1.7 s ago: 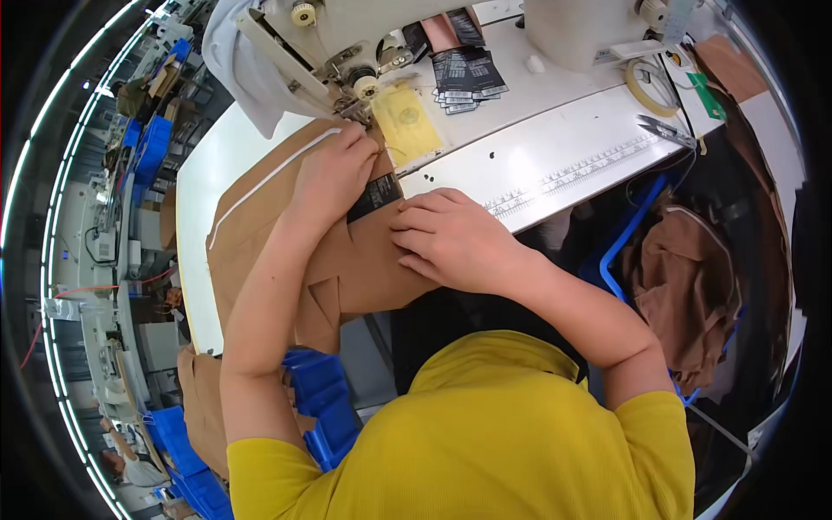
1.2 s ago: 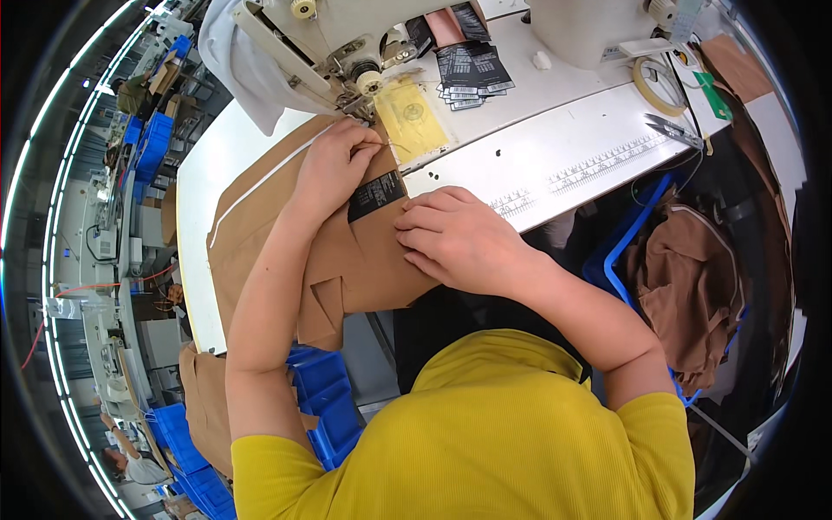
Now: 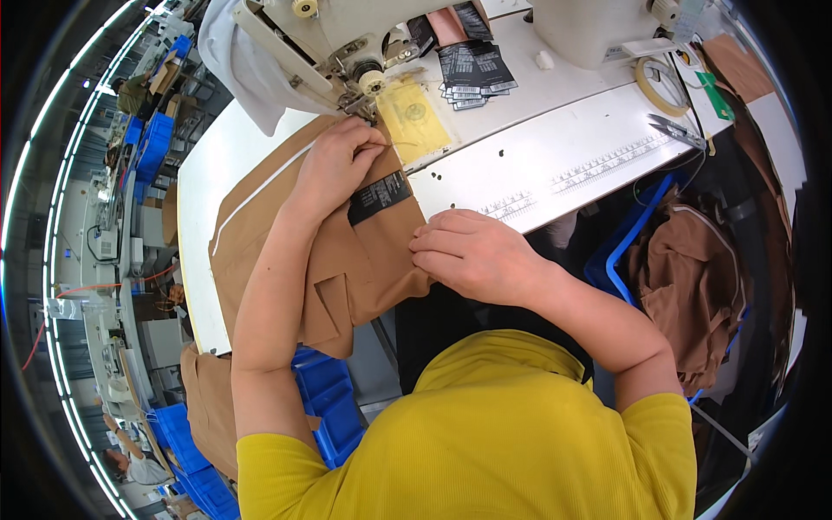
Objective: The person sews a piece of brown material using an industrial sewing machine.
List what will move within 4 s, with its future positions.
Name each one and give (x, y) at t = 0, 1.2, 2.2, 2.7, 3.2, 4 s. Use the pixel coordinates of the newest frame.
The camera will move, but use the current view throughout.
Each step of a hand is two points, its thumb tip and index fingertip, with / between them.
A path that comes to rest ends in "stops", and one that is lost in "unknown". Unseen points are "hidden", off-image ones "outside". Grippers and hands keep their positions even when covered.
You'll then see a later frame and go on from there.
brown fabric piece with white stripe: (324, 234) (324, 233) (303, 239) (301, 225) (301, 217) (291, 228)
left hand: (376, 149)/(377, 142) (384, 154)/(377, 150) (429, 218)/(394, 155) (419, 200)/(387, 142) (412, 188)/(387, 136) (394, 229)/(375, 163)
right hand: (437, 269)/(432, 262) (442, 280)/(432, 272) (425, 147)/(404, 140) (417, 133)/(393, 123) (407, 125)/(386, 115) (417, 193)/(411, 172)

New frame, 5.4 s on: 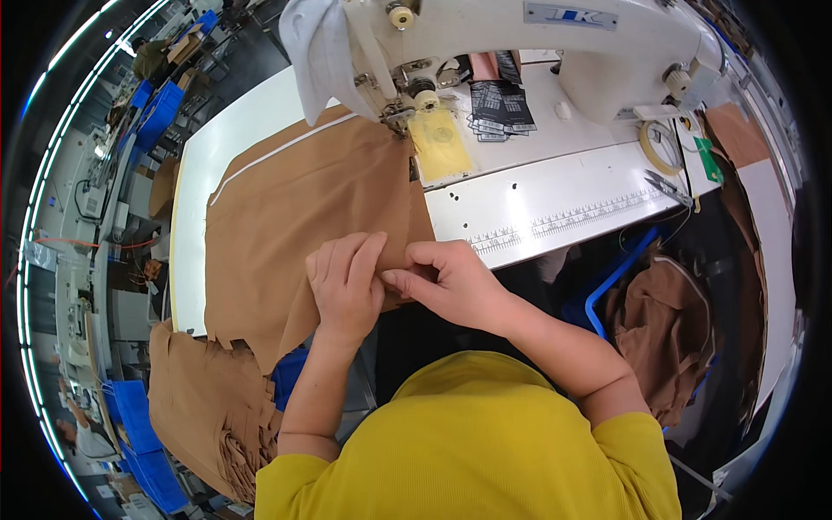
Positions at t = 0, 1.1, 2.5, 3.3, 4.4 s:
brown fabric piece with white stripe: (316, 218) (330, 230) (336, 230) (325, 226) (308, 228)
left hand: (374, 265)/(383, 237) (426, 306)/(437, 295) (431, 317)/(437, 305) (410, 269)/(403, 259) (449, 348)/(444, 280)
right hand: (389, 283)/(420, 283) (441, 313)/(441, 303) (441, 321)/(429, 310) (456, 308)/(444, 298) (441, 195)/(419, 168)

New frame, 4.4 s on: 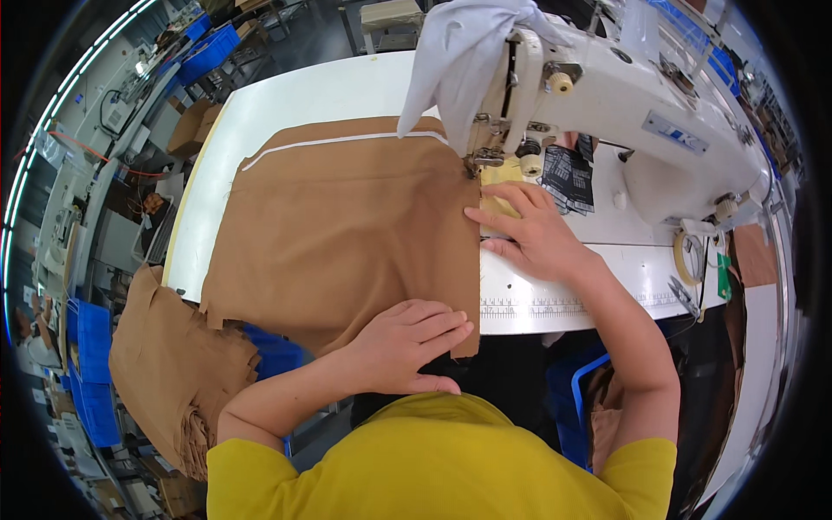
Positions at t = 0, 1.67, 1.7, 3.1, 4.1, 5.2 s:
brown fabric piece with white stripe: (348, 234) (356, 182) (357, 180) (346, 160) stops
left hand: (455, 391)/(472, 327) (451, 290)/(471, 235) (451, 287)/(471, 232) (453, 227)/(462, 208) (453, 221)/(457, 206) (455, 212)/(460, 209)
right hand: (488, 243)/(476, 210) (496, 221)/(481, 197) (495, 222)/(481, 197) (494, 233)/(488, 217) (493, 235)/(488, 224) (496, 237)/(492, 223)

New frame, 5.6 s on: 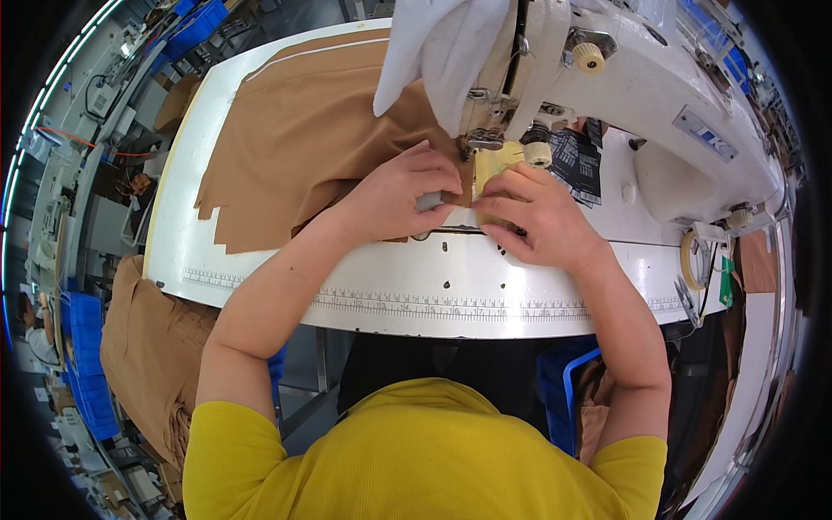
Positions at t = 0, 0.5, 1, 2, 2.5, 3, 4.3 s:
brown fabric piece with white stripe: (322, 138) (322, 137) (323, 138) (323, 137) (322, 138) (323, 138) (316, 119)
left hand: (445, 210)/(451, 195) (447, 202)/(450, 192) (447, 199)/(451, 193) (452, 203)/(459, 199) (452, 205)/(459, 202) (447, 233)/(461, 210) (451, 181)/(453, 163)
right hand: (492, 229)/(489, 216) (490, 230)/(488, 216) (490, 230)/(483, 212) (491, 232)/(480, 213) (494, 230)/(490, 215) (494, 229)/(486, 209) (532, 148)/(539, 136)

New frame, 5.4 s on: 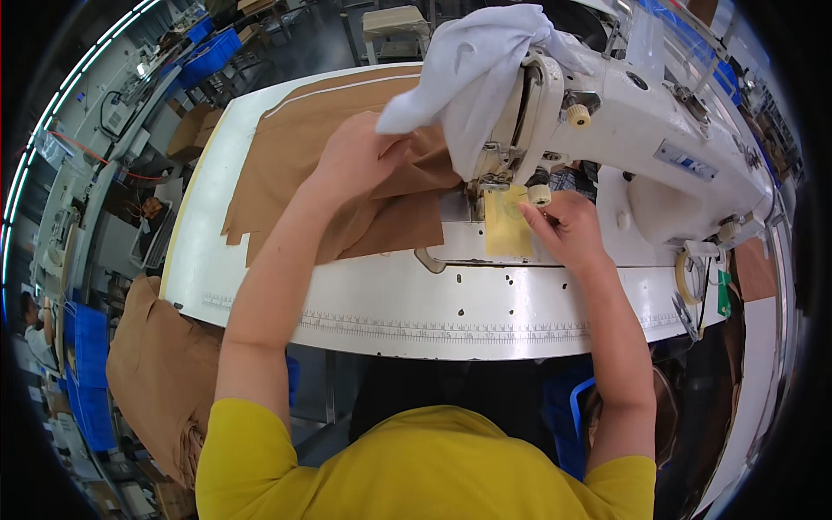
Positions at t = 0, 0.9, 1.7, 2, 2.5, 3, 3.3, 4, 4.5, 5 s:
brown fabric piece with white stripe: (331, 166) (323, 268) (325, 280) (333, 289) (347, 290) stops
left hand: (407, 149)/(414, 137) (392, 218)/(396, 190) (395, 201)/(384, 200) (387, 199)/(392, 188) (452, 213)/(455, 188) (446, 196)/(449, 191) (449, 202)/(448, 200) (447, 188)/(450, 185) (464, 222)/(456, 212) (468, 233)/(460, 210)
right hand: (526, 208)/(538, 215) (464, 259)/(465, 246) (422, 230)/(435, 232) (419, 228)/(427, 237) (450, 244)/(462, 251) (416, 401)/(420, 395) (413, 406)/(442, 366) (419, 397)/(417, 390) (458, 434)/(451, 423) (483, 230)/(486, 218)

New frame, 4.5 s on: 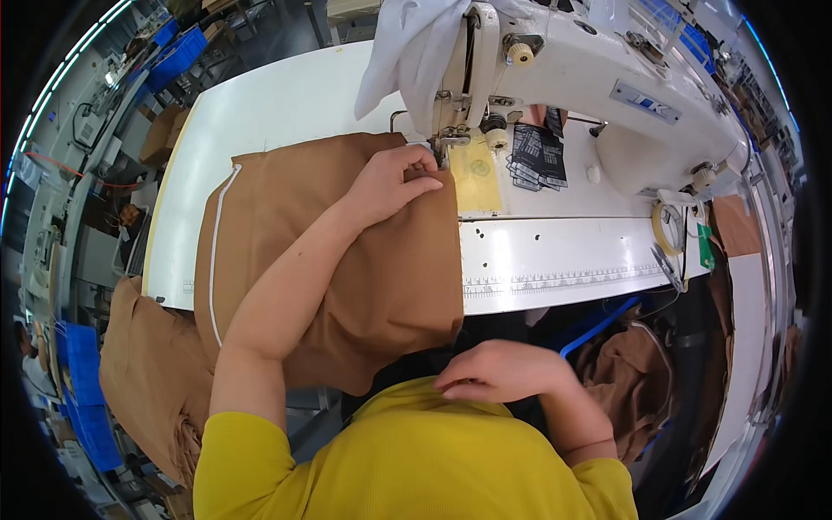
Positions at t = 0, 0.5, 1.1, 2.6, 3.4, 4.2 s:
left hand: (437, 185)/(428, 177) (441, 195)/(432, 174) (437, 204)/(431, 198) (447, 198)/(432, 188) (443, 190)/(440, 185) (443, 186)/(442, 183)
right hand: (449, 399)/(442, 388) (457, 192)/(459, 180) (452, 194)/(454, 185) (461, 192)/(452, 176) (461, 192)/(454, 173) (459, 187)/(456, 182)

